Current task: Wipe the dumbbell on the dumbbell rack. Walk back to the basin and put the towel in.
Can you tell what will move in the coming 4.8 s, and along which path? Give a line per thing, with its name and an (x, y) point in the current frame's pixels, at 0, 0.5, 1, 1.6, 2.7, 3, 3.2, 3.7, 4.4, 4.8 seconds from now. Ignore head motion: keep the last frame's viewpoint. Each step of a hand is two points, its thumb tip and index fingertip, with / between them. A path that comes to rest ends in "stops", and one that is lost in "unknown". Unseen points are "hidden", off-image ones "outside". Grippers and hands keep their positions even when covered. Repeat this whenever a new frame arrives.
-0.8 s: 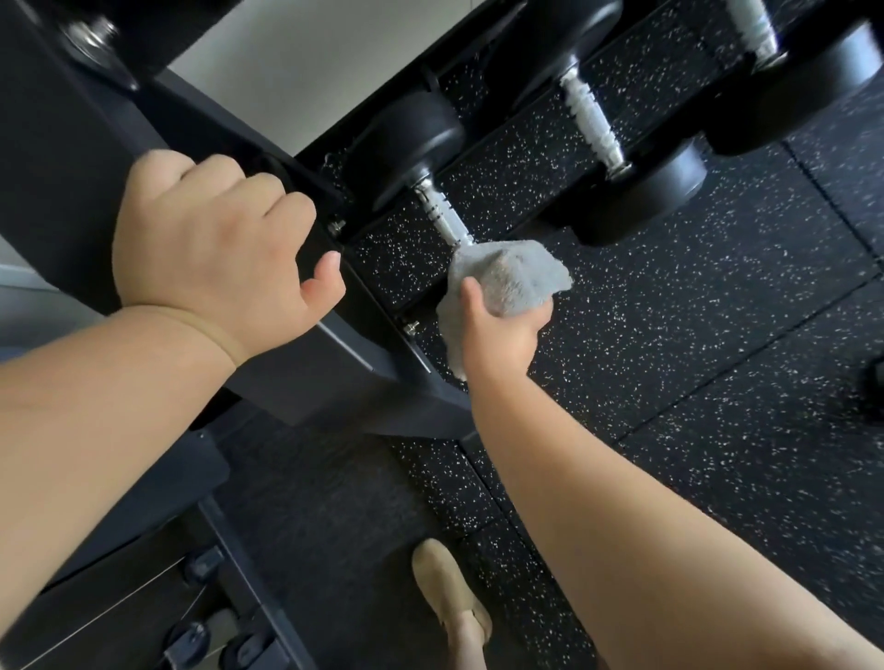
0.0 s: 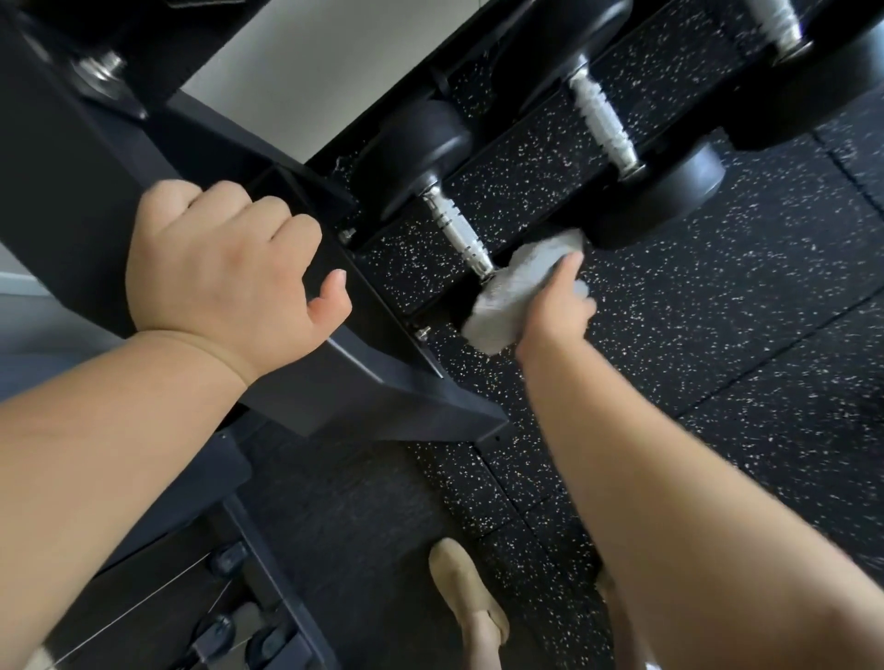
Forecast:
small gray towel: (522, 290) (524, 284) (515, 297) (506, 306) (340, 410) (247, 384) (175, 355) (249, 376) hidden hidden
left hand: (325, 246)/(272, 252) (326, 247)/(272, 254) (325, 246)/(273, 254) (332, 249)/(281, 253) (129, 477)/(132, 423) (23, 522)/(65, 481) (44, 447)/(77, 422) (152, 489)/(167, 444) outside unknown
right hand: (565, 256)/(566, 284) (498, 282)/(558, 300) (502, 294)/(508, 320) (472, 308)/(492, 350) (280, 409)/(357, 419) (142, 386)/(258, 348) (28, 348)/(202, 255) (240, 389)/(255, 345) unknown

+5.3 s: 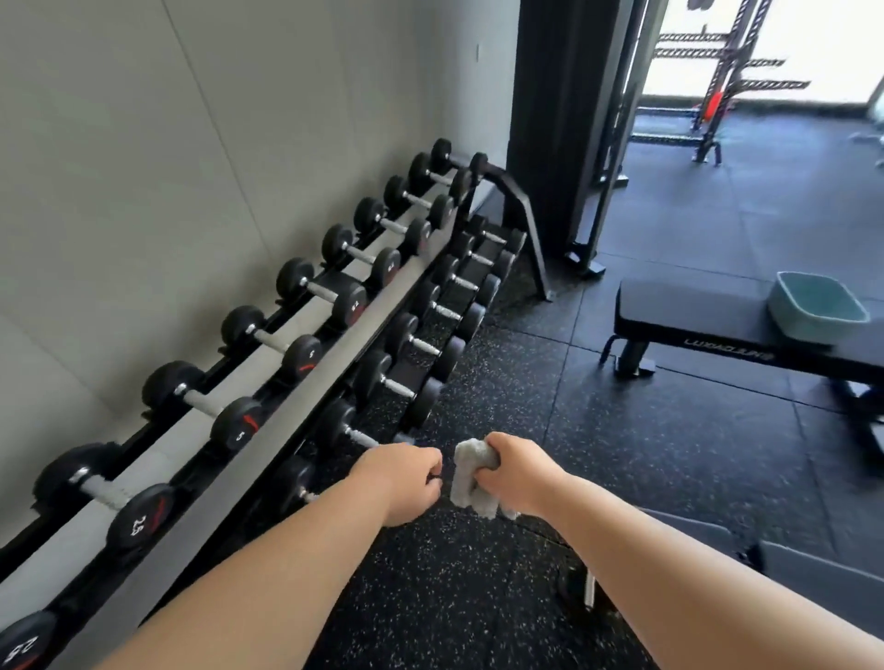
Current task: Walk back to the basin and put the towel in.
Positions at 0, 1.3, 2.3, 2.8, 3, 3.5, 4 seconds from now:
small gray towel: (477, 477) (583, 294) (755, 238) (806, 220) (823, 226) (883, 238) (880, 228)
left hand: (440, 477)/(435, 472) (566, 289)/(569, 282) (732, 237)/(729, 238) (789, 213)/(789, 216) (803, 216)/(802, 220) (849, 229)/(838, 233) (841, 226)/(832, 232)
right hand: (488, 473)/(485, 471) (591, 294)/(590, 291) (765, 234)/(762, 242) (818, 220)/(819, 222) (836, 225)/(840, 228) outside outside

